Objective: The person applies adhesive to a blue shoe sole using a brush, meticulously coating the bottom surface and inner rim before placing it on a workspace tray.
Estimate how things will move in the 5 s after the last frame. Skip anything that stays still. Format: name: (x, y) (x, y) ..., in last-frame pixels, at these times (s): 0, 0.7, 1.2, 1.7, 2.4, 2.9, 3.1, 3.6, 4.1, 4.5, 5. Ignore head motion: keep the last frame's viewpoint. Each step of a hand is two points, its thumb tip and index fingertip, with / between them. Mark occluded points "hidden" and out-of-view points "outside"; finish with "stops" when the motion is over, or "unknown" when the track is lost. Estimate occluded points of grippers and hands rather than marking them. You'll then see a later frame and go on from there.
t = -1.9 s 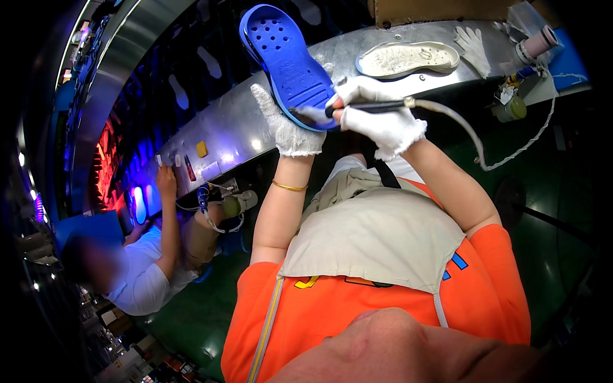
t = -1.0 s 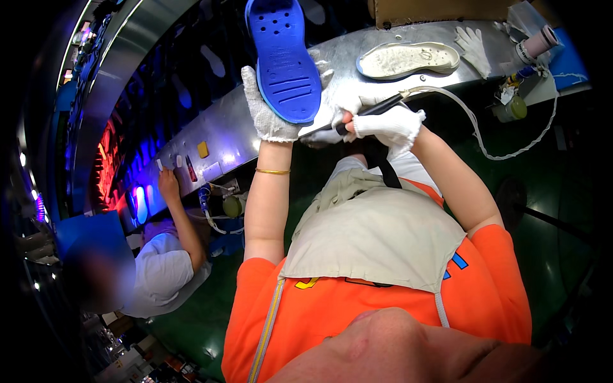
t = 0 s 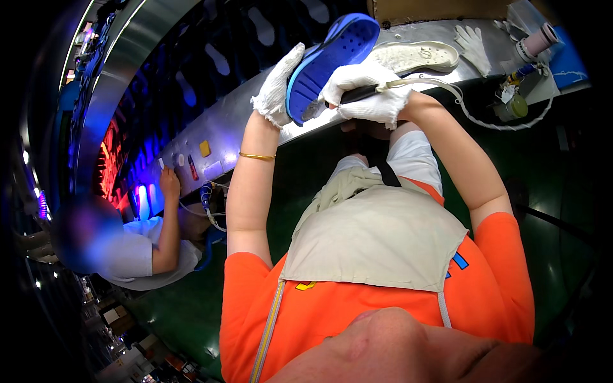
blue shoe sole: (326, 63) (318, 66) (310, 75) (306, 78) (308, 79) (301, 78) (308, 75) (308, 78) (305, 80) (320, 82) (326, 69)
black glue brush with hose: (347, 98) (359, 86) (349, 112) (342, 95) (352, 70) (369, 104) (352, 80) (364, 85) (366, 101) (359, 110) (332, 117)
left hand: (299, 47)/(325, 56) (282, 59)/(320, 58) (276, 88)/(307, 72) (276, 92)/(311, 74) (272, 84)/(314, 65) (268, 82)/(302, 66) (268, 83)/(307, 64) (269, 84)/(307, 69) (269, 79)/(306, 69) (295, 74)/(320, 73) (299, 70)/(331, 74)
right hand: (347, 108)/(336, 103) (355, 103)/(348, 94) (336, 118)/(332, 111) (328, 100)/(324, 93) (344, 80)/(336, 69) (367, 106)/(356, 104) (347, 94)/(343, 82) (361, 87)/(355, 79) (355, 113)/(351, 105) (349, 116)/(346, 112) (344, 95)/(327, 102)

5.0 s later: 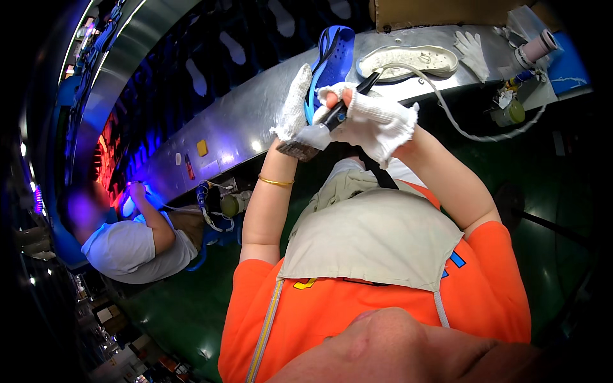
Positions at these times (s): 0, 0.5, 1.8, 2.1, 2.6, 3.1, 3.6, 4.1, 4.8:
blue shoe sole: (331, 69) outside hidden hidden hidden hidden hidden hidden hidden
blue shoe sole: hidden hidden (145, 15) (230, 68) (341, 123) (331, 125) (346, 146) (305, 97) (277, 70)
black glue brush with hose: (337, 114) (410, 65) (383, 73) (388, 81) (356, 88) (357, 123) (381, 135) (357, 131) (349, 115)
left hand: (304, 68)/(335, 73) outside (162, 27)/(141, 31) (209, 55)/(240, 42) (290, 108)/(324, 83) (283, 105)/(323, 91) (298, 119)/(347, 116) (251, 106)/(314, 70) (217, 93)/(292, 44)
right hand: (350, 93)/(333, 99) (438, 54)/(417, 53) (375, 81)/(376, 70) (383, 90)/(383, 77) (344, 97)/(346, 84) (348, 128)/(347, 116) (373, 143)/(374, 134) (348, 136)/(349, 129) (343, 121)/(342, 115)

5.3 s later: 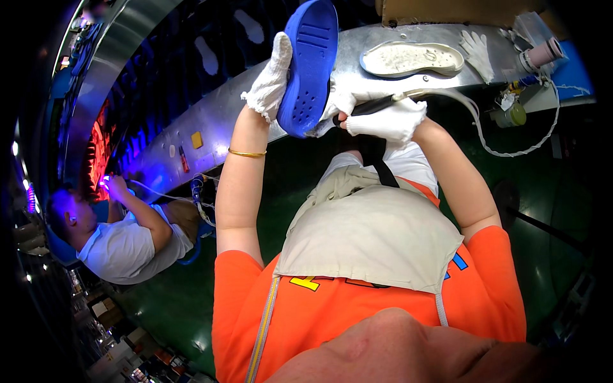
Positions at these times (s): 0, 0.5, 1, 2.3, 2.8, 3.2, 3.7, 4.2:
blue shoe sole: (309, 69) (304, 73) (275, 85) (304, 75) (300, 51) (301, 47) (299, 44) (331, 61)
black glue brush with hose: (354, 114) (353, 88) (367, 82) (363, 103) (367, 93) (364, 94) (367, 109) (354, 98)
left hand: (275, 37)/(323, 49) (289, 28)/(318, 50) (232, 61)/(288, 58) (256, 73)/(301, 50) (260, 71)/(303, 46) (255, 64)/(303, 38) (256, 50)/(304, 32) (300, 42)/(328, 50)
right hand: (347, 124)/(343, 117) (351, 107)/(349, 100) (361, 92)/(360, 79) (355, 109)/(351, 99) (353, 104)/(352, 93) (354, 103)/(351, 95) (359, 116)/(356, 107) (347, 114)/(338, 106)

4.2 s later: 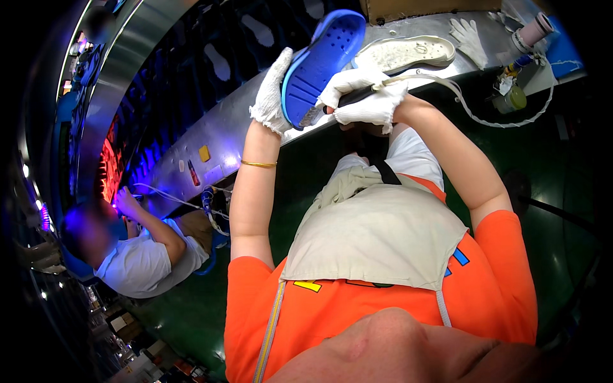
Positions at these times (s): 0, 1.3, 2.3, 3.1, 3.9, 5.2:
blue shoe sole: (320, 67) (306, 74) (317, 85) (305, 76) outside hidden
black glue brush with hose: (345, 101) (355, 115) (356, 70) (355, 88) (372, 48) (389, 79)
left hand: (288, 52)/(317, 56) (272, 81)/(305, 65) (286, 94)/(316, 73) (273, 83)/(312, 68) outside (178, 81)/(202, 54)
right hand: (340, 117)/(331, 110) (343, 126)/(338, 122) (337, 79)/(334, 71) (347, 98)/(344, 88) (364, 59)/(365, 50) (380, 83)/(382, 69)

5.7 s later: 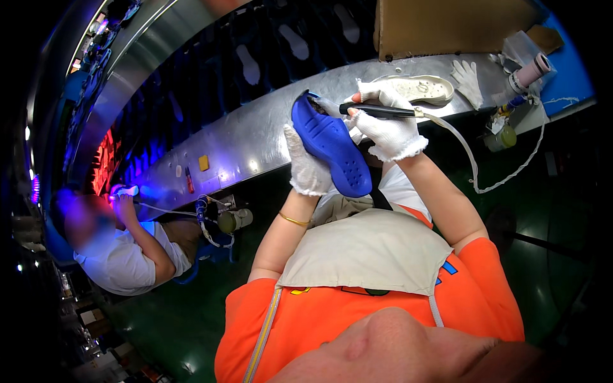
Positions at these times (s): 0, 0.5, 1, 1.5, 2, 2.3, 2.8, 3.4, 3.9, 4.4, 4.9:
blue shoe sole: (331, 144) (335, 145) (334, 164) (323, 125) (284, 98) (294, 91) (319, 104) (313, 104) (309, 127) (326, 125) (311, 114)
black glue brush with hose: (364, 109) (360, 129) (368, 163) (369, 147) (359, 127) (353, 134) (353, 140) (358, 122) (365, 117) (360, 124) (351, 142)
left hand: (279, 127)/(324, 105) (290, 123)/(324, 110) (291, 130)/(337, 126) (277, 129)/(336, 112) (234, 122)/(296, 72) (246, 105)/(314, 75) (305, 73)/(329, 92) (303, 70)/(323, 88) (282, 107)/(315, 104) (290, 111)/(324, 99) (271, 107)/(315, 92)
right hand: (351, 115)/(356, 102) (351, 134)/(352, 124) (360, 171)/(360, 162) (359, 155)/(360, 147) (351, 130)/(352, 125) (346, 145)/(344, 136) (347, 152)/(344, 145) (356, 135)/(352, 128) (358, 124)/(357, 112) (352, 131)/(349, 120) (344, 147)/(340, 138)

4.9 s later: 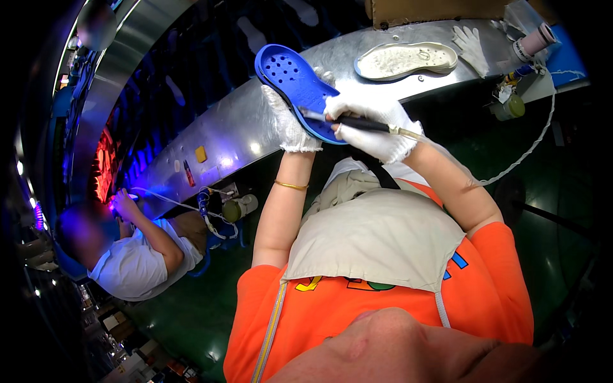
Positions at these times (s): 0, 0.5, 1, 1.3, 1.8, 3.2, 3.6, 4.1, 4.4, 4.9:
blue shoe sole: (303, 93) (297, 69) (293, 63) (294, 60) (304, 58) (317, 66) (313, 74) (313, 78) (326, 81) (311, 75)
black glue brush with hose: (349, 122) (356, 106) (355, 107) (356, 102) (352, 103) (356, 94) (357, 104) (353, 113) (360, 76) (356, 94)
left hand: (258, 91)/(305, 69) (259, 93)/(297, 68) (252, 83)/(290, 57) (254, 72)/(296, 50) (257, 62)/(303, 48) (281, 61)/(316, 57) (281, 81)/(314, 67) (286, 91)/(314, 75) (297, 84)/(325, 66) (281, 86)/(312, 69)
right hand: (342, 128)/(336, 118) (345, 113)/(344, 105) (344, 116)/(340, 108) (345, 112)/(342, 105) (348, 119)/(346, 107) (348, 107)/(344, 101) (344, 111)/(344, 107) (339, 120)/(338, 118) (342, 78)/(341, 70) (340, 101)/(340, 95)

